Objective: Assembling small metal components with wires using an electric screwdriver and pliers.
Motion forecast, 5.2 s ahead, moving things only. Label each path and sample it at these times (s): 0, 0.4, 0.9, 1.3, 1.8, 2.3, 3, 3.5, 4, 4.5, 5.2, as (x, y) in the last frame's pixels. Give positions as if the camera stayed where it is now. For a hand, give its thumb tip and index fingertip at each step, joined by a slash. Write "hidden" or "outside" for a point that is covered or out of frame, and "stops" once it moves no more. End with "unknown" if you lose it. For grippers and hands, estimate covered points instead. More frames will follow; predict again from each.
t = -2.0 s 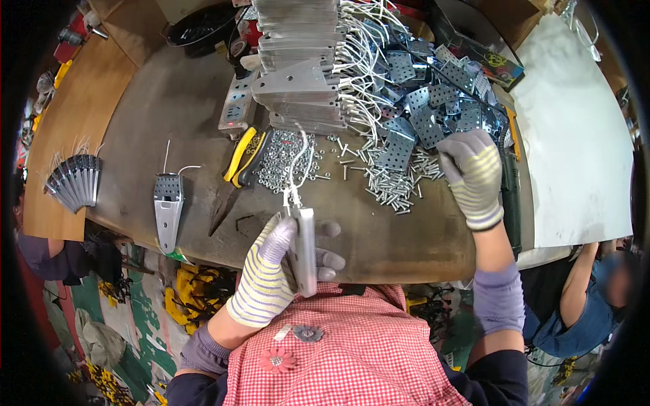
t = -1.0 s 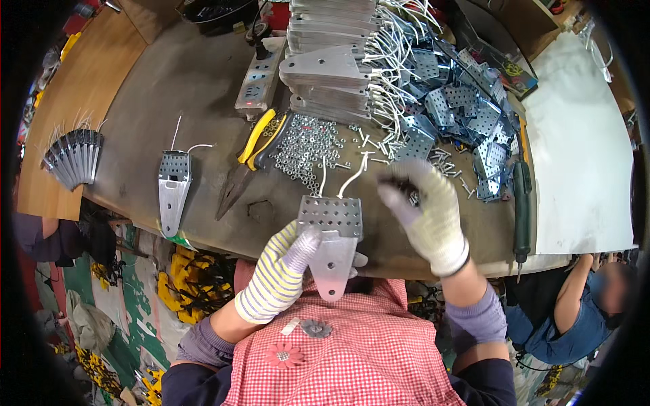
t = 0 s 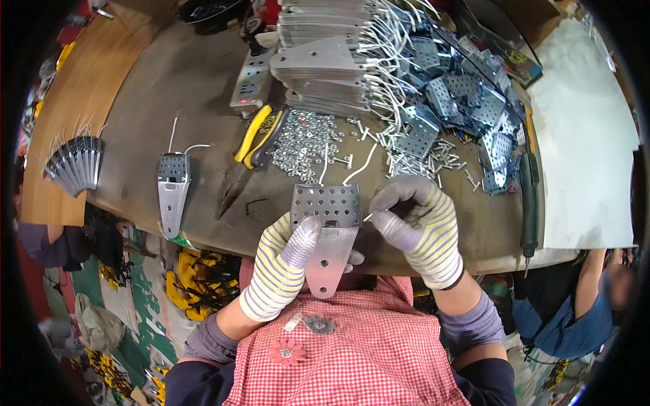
tapered silver plate with white wires: (326, 249) (339, 254) (321, 245) (355, 259) (374, 209) (462, 206) (370, 257) (363, 250) (364, 228) (355, 244) (350, 244)
perforated blue metal bracket: (326, 204) (339, 207) (337, 193) (354, 205) (366, 177) (478, 176) (374, 191) (371, 200) (368, 209) (362, 211) (355, 212)
perforated blue metal bracket: hidden hidden hidden hidden hidden hidden (369, 240) (349, 220) (354, 210) (351, 212) (346, 213)
dark green electric screwdriver: (529, 201) (529, 201) (529, 201) (529, 201) (529, 201) (529, 201) (529, 201) (529, 201) (529, 201) (529, 194) (457, 220)
small silver screw: (369, 217) (390, 210) (419, 200) hidden hidden hidden hidden hidden hidden hidden (344, 230)
left hand: (318, 221)/(339, 213) (331, 227)/(344, 216) (300, 198)/(351, 217) (350, 237)/(357, 218) (382, 231)/(377, 200) (435, 103)/(436, 93) (356, 223)/(373, 204) (338, 205)/(362, 190) (369, 248)/(351, 173) (362, 240)/(353, 190) (358, 242)/(343, 187)
right hand: (378, 218)/(381, 206) (369, 239)/(370, 230) (426, 204)/(430, 189) (357, 236)/(371, 215) (355, 255)/(364, 199) (474, 212)/(481, 176) (386, 260)/(367, 195) (379, 271)/(350, 201) (349, 274)/(370, 198) (534, 211)/(556, 193) (506, 209)/(489, 199)

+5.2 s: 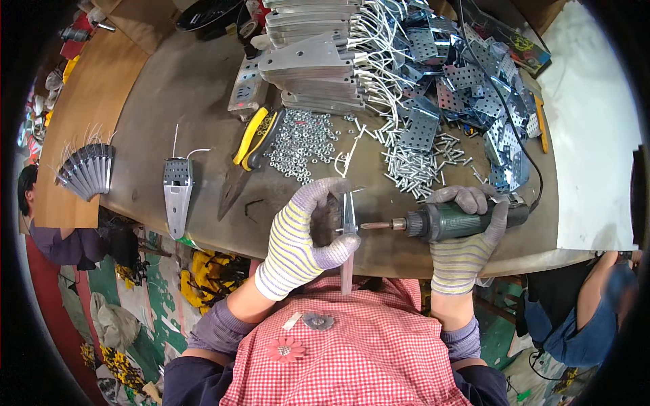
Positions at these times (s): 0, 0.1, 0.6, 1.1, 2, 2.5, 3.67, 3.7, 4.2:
tapered silver plate with white wires: (347, 244) (346, 244) (348, 244) (348, 244) (349, 245) (349, 245) (349, 248) (348, 248) (346, 212)
perforated blue metal bracket: (352, 210) (351, 211) (353, 212) (353, 211) (355, 209) (355, 209) (353, 213) (353, 213) (358, 248)
perforated blue metal bracket: (343, 211) (342, 212) (344, 212) (344, 212) (344, 210) (344, 210) (343, 211) (343, 211) (346, 250)
left hand: (355, 241)/(338, 186) (352, 242)/(335, 187) (355, 243)/(339, 188) (356, 243)/(339, 188) (280, 204)/(285, 184) (318, 231)/(317, 219) (344, 227)/(337, 226) (345, 228)/(338, 227) (310, 177)/(313, 180)

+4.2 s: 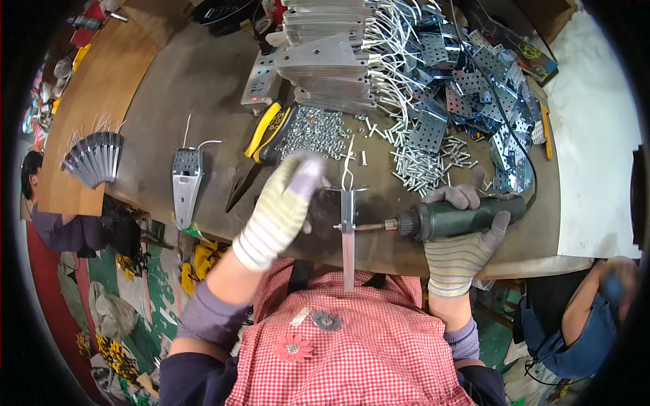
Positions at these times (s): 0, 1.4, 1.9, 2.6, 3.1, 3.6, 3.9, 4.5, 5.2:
tapered silver plate with white wires: (348, 242) (348, 242) (348, 242) (352, 208) (354, 211) (337, 227) (178, 176) (182, 186) (182, 186)
tapered silver plate with white wires: (319, 53) (319, 53) (319, 53) (319, 53) (319, 53) (319, 53) (319, 53) (332, 51) (376, 224)
perforated blue metal bracket: (352, 208) (352, 208) (352, 208) (362, 248) (364, 248) hidden hidden hidden hidden
perforated blue metal bracket: (343, 208) (343, 208) (343, 208) (355, 251) (356, 252) (342, 254) (178, 150) (183, 159) (183, 159)
dark green electric screwdriver: (459, 217) (468, 221) (466, 220) (462, 221) (463, 220) (493, 211) (553, 192) (539, 181) (542, 201)
left hand: (322, 172)/(324, 176) (313, 206)/(310, 195) (344, 232)/(339, 221) (356, 230)/(344, 226) (356, 230)/(347, 227) (338, 233)/(341, 201) (197, 164)/(164, 156) (318, 73)/(315, 30) (354, 197)/(394, 201)
right hand: (515, 214)/(489, 195) (513, 212)/(502, 198) (511, 210)/(500, 198) (510, 208)/(496, 201) (509, 205)/(490, 190) (529, 204)/(508, 185) (540, 211)/(550, 186) (530, 216)/(555, 191) (528, 199)/(528, 192)

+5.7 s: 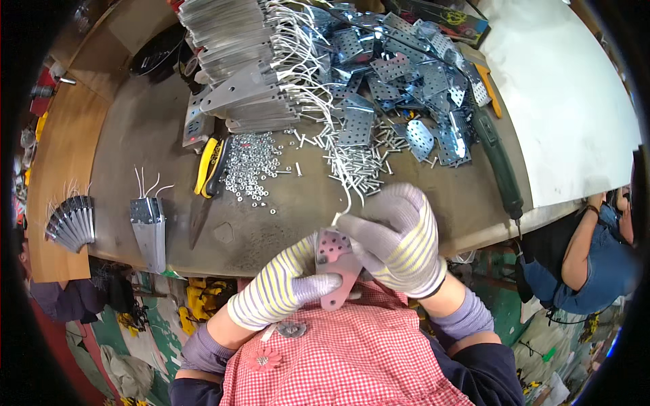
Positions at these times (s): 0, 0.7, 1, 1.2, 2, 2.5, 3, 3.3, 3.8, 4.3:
tapered silver plate with white wires: (337, 269) (257, 260) (250, 256) (248, 255) (278, 251) (304, 265) (317, 207) (404, 184) (371, 202) (319, 242)
perforated blue metal bracket: (333, 246) (249, 223) (243, 220) (240, 218) (272, 211) (296, 215) (315, 168) (410, 142) (367, 153) hidden
perforated blue metal bracket: hidden hidden hidden hidden hidden hidden hidden hidden (335, 160) (296, 202)
left hand: (335, 271)/(346, 233) (228, 235)/(269, 228) (220, 231)/(264, 225) (219, 230)/(263, 224) (264, 234)/(291, 223) (303, 245)/(309, 234) (318, 216)/(331, 192) (367, 88)/(362, 82) (320, 144)/(341, 125) (273, 196)/(272, 180)
right hand: (355, 242)/(347, 221) (300, 179)/(286, 170) (281, 166)/(269, 157) (275, 166)/(279, 160) (319, 231)/(310, 218) (296, 238)/(304, 216) (312, 258)/(311, 187) (412, 190)/(424, 149) (379, 216)/(367, 156) (328, 257)/(308, 186)

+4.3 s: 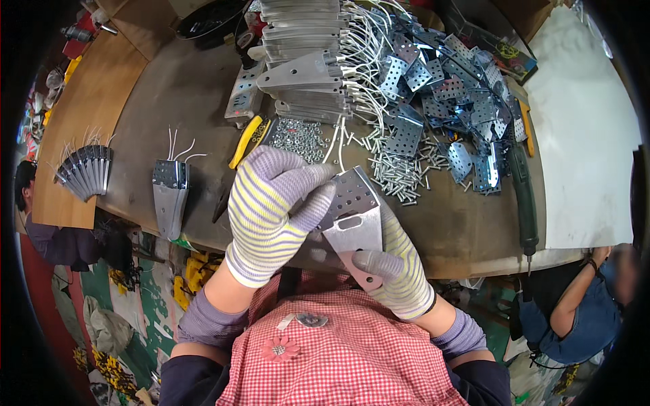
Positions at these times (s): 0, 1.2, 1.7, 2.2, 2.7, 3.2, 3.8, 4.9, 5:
dark green electric screwdriver: (524, 196) (522, 184) (531, 200) (454, 221) (454, 220) (454, 220) (457, 220) (451, 219) (451, 219)
left hand: (318, 187)/(324, 172) (353, 236)/(344, 183) (354, 236)/(342, 183) (351, 239)/(336, 183) (354, 240)/(341, 178) (294, 214)/(298, 202) (311, 212)/(312, 202) (329, 229)/(326, 219) (332, 225)/(329, 218)
right hand: (364, 258)/(353, 184) (523, 212)/(530, 190) (519, 221)/(517, 193) (499, 202)/(488, 195) (496, 203)/(486, 198) (494, 204)/(484, 188) (499, 202)/(489, 195) (492, 200)/(483, 196) unknown

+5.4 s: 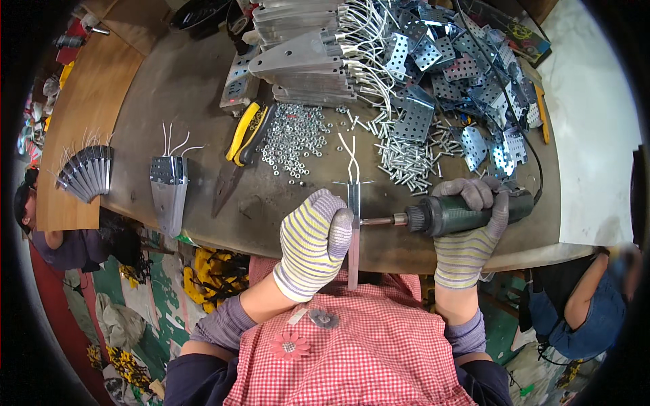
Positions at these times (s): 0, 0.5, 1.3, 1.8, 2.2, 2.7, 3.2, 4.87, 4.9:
tapered silver plate with white wires: (354, 236) (355, 237) (354, 238) (354, 238) (354, 238) (354, 238) (343, 210) stops
perforated blue metal bracket: (359, 203) (359, 204) (358, 204) (358, 204) (358, 204) (358, 204) (352, 243) (345, 245) (345, 245)
perforated blue metal bracket: (349, 200) (349, 201) (348, 205) (348, 205) (348, 205) (348, 205) (341, 243) (336, 246) (336, 246)
yellow-handled pliers: (234, 160) (234, 160) (210, 179) (318, 227) (310, 223) (222, 178) stops
left hand: (350, 213)/(344, 214) (350, 217)/(345, 215) (223, 160)/(221, 116) (395, 220)/(383, 145) (385, 256)/(367, 122) (302, 161)/(302, 152) (327, 266)/(331, 209) (323, 234)/(320, 221) (323, 234)/(321, 221)
right hand: (512, 195)/(500, 187) (510, 195)/(498, 189) (509, 193)/(495, 174) (508, 198)/(494, 186) (520, 203)/(497, 175) (518, 199)/(498, 178) (517, 195)/(501, 182) (507, 196)/(491, 187) (507, 196)/(491, 187)

